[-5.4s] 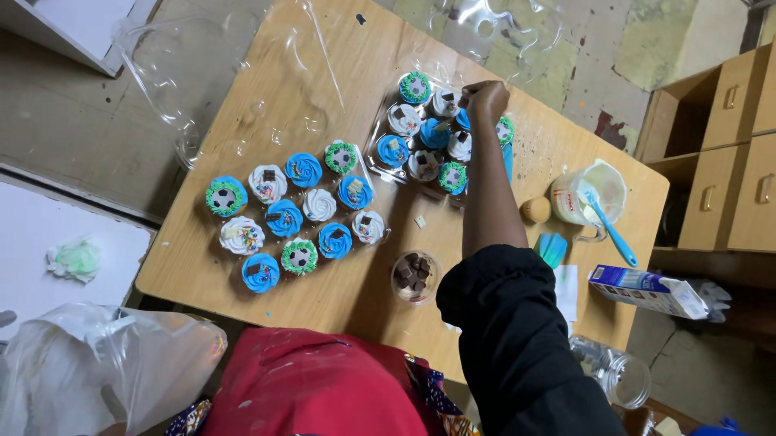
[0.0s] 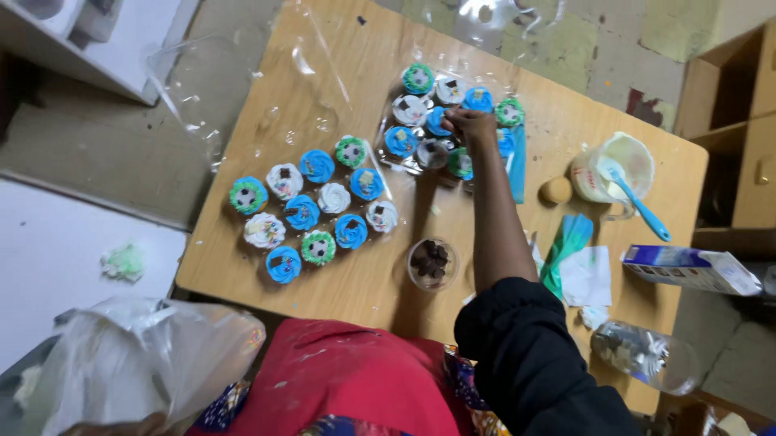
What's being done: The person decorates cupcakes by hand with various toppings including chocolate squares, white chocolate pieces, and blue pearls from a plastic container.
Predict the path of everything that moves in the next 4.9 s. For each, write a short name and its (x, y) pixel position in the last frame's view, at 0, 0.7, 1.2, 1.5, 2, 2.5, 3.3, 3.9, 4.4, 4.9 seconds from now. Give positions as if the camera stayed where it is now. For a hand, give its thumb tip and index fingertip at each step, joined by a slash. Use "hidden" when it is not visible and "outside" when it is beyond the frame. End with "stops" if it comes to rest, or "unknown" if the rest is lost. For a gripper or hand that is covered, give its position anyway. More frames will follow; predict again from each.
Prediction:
translucent plastic bag of sprinkles: (145, 363) (144, 377) (128, 386) (137, 380) (128, 385) (136, 384) (131, 384) outside outside hidden
left hand: (85, 431)/(95, 400) outside/(160, 431) outside outside/(153, 435) outside outside outside outside outside unknown
right hand: (445, 110)/(448, 110) (349, 198)/(343, 192) (350, 193)/(340, 192) (344, 189)/(345, 185) (407, 213)/(405, 208) (309, 294)/(301, 290) outside (382, 341)/(377, 329) (418, 328)/(418, 319) (450, 296)/(450, 289)

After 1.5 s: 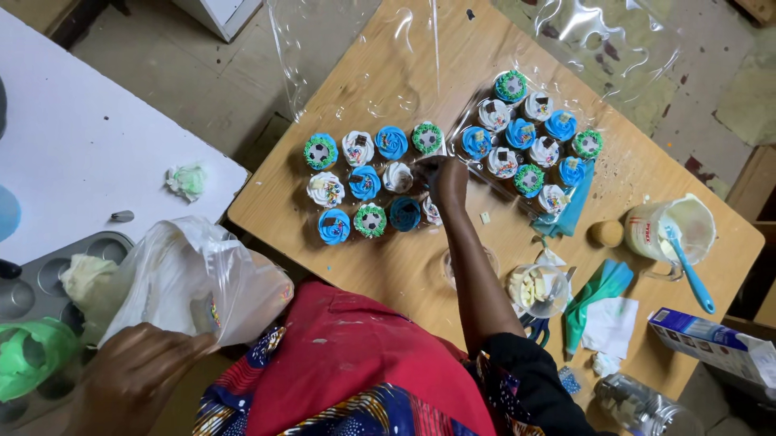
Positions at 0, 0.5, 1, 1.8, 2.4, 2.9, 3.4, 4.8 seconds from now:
translucent plastic bag of sprinkles: (200, 285) (191, 285) (208, 281) (214, 278) (43, 189) (50, 126) hidden (134, 159)
small clear box of blue pearls: (569, 380) (569, 380) (569, 380) (569, 380) (569, 380) (569, 380) (569, 380) (466, 321)
small clear square lid: (569, 379) (569, 379) (569, 379) (569, 379) (569, 379) (569, 379) (569, 379) (474, 326)
left hand: (186, 356)/(209, 339) (184, 356)/(199, 337) (196, 362)/(220, 348) (211, 366)/(227, 356) (9, 200)/outside (14, 140)/(8, 136) unknown
right hand: (416, 167)/(417, 164) (471, 207)/(469, 202) (376, 254)/(367, 248) (204, 341)/(184, 335) (407, 322)/(405, 309) (441, 322)/(443, 312) (483, 300)/(484, 293) (448, 336)/(463, 305)

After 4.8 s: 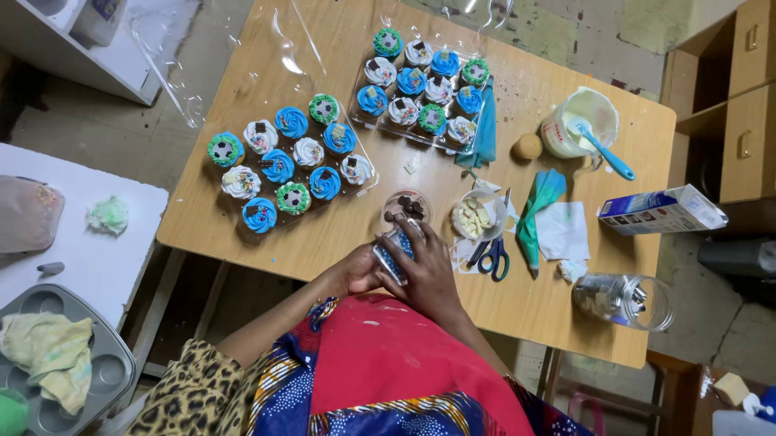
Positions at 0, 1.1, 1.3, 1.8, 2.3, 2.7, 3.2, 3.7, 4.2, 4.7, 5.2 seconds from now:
small clear box of blue pearls: (394, 254) (393, 251) (393, 249) (380, 236) (371, 234) (360, 237) (370, 233) (365, 233) (357, 233) (365, 235) (344, 245)
small clear square lid: (395, 252) (510, 287) (526, 292) stops
left hand: (398, 228)/(416, 241) (390, 230)/(405, 233) (389, 229)/(404, 229) (378, 217)/(393, 220) (358, 212)/(378, 214) (346, 216)/(365, 216) (356, 210)/(374, 212) (352, 209)/(370, 210) (342, 211)/(361, 212) (350, 214)/(366, 217) (323, 225)/(341, 223)
right hand: (375, 271)/(376, 234) (518, 263)/(542, 261) (421, 246)/(418, 245) (384, 240)/(381, 239) (478, 119)/(481, 112) (483, 96)/(487, 91) (478, 97)/(479, 92) (475, 79)/(476, 80) (493, 81)/(495, 68) (408, 149)/(405, 146) (342, 161)/(342, 157)

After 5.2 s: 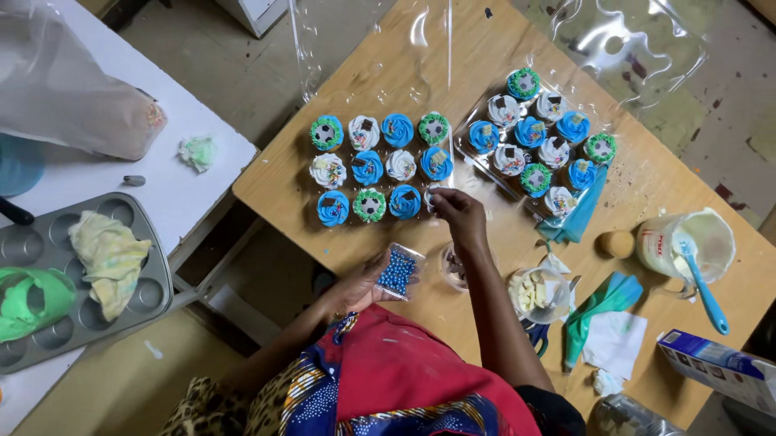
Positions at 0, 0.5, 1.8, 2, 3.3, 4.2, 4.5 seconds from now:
small clear box of blue pearls: (398, 271) (366, 274) (329, 267) (326, 269) (366, 273) (401, 262) (419, 263)
left hand: (390, 250)/(405, 250) (354, 254)/(370, 254) (312, 246)/(335, 248) (311, 247)/(331, 254) (362, 252)/(371, 256) (407, 248)/(410, 246) (410, 257)/(413, 246)
right hand: (434, 196)/(435, 190) (450, 155)/(447, 141) (340, 183)/(332, 176) (340, 207)/(339, 206) (403, 213)/(410, 209) (402, 270)/(404, 263) (423, 265)/(423, 261)

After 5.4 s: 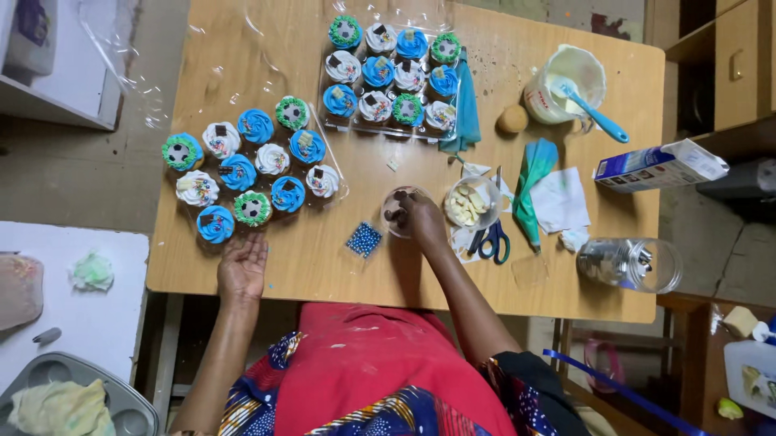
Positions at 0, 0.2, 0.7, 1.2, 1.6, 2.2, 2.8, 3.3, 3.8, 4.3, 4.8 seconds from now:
small white chocolate square: (393, 162) (393, 162) (393, 162) (393, 162) (393, 162) (305, 117) (245, 116) (253, 125) stops
white chocolate chunk: hidden hidden hidden hidden hidden hidden hidden hidden hidden (404, 180) (238, 238)
left hand: (246, 251)/(232, 241) (247, 249)/(232, 239) (249, 277)/(241, 268) (235, 288)/(233, 277) (238, 282)/(240, 273) (233, 289)/(237, 280) (207, 305)/(213, 298) (208, 292)/(215, 283) (258, 267)/(264, 255) (262, 281)/(265, 268) (249, 239)/(241, 222)
right hand: (401, 221)/(402, 206) (398, 221)/(395, 204) (344, 159)/(347, 152) (316, 125)/(315, 118) (401, 166)/(405, 162) (310, 117)/(308, 111) (250, 105)/(242, 111) (407, 135)/(405, 134) (467, 202)/(471, 201) (409, 182)/(412, 170) (243, 238)/(240, 225)

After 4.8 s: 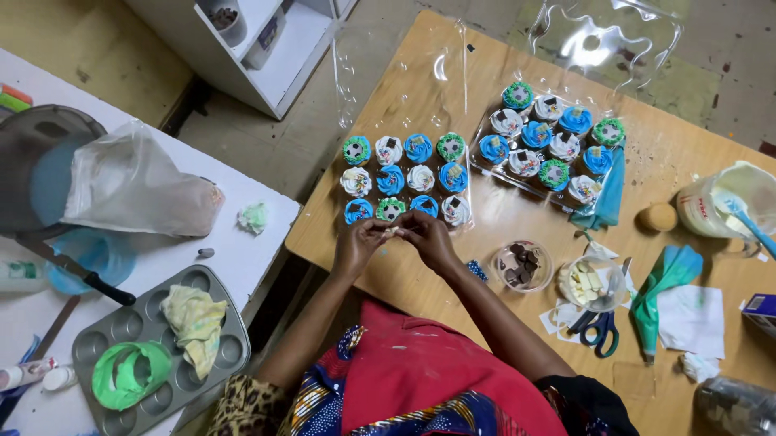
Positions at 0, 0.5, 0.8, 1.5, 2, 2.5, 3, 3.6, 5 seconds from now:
white chocolate chunk: (392, 230) (388, 181) (391, 179) stops
white chocolate piece: hidden hidden hidden hidden hidden hidden (611, 255) (616, 159) (599, 163)
left hand: (394, 235)/(392, 219) (384, 185)/(382, 181) (389, 180)/(387, 179) (389, 179)/(390, 178) (351, 173)/(352, 173) (333, 201)/(335, 195) (332, 211)/(334, 205) (318, 225)/(320, 220) (309, 231)/(309, 234)
right hand: (393, 231)/(394, 221) (453, 244)/(454, 232) (473, 263)/(474, 251) (478, 262)/(479, 251) (606, 283)/(605, 275) (599, 284)/(594, 271) (607, 260)/(615, 254) (616, 158)/(624, 155) (596, 241)/(583, 241)

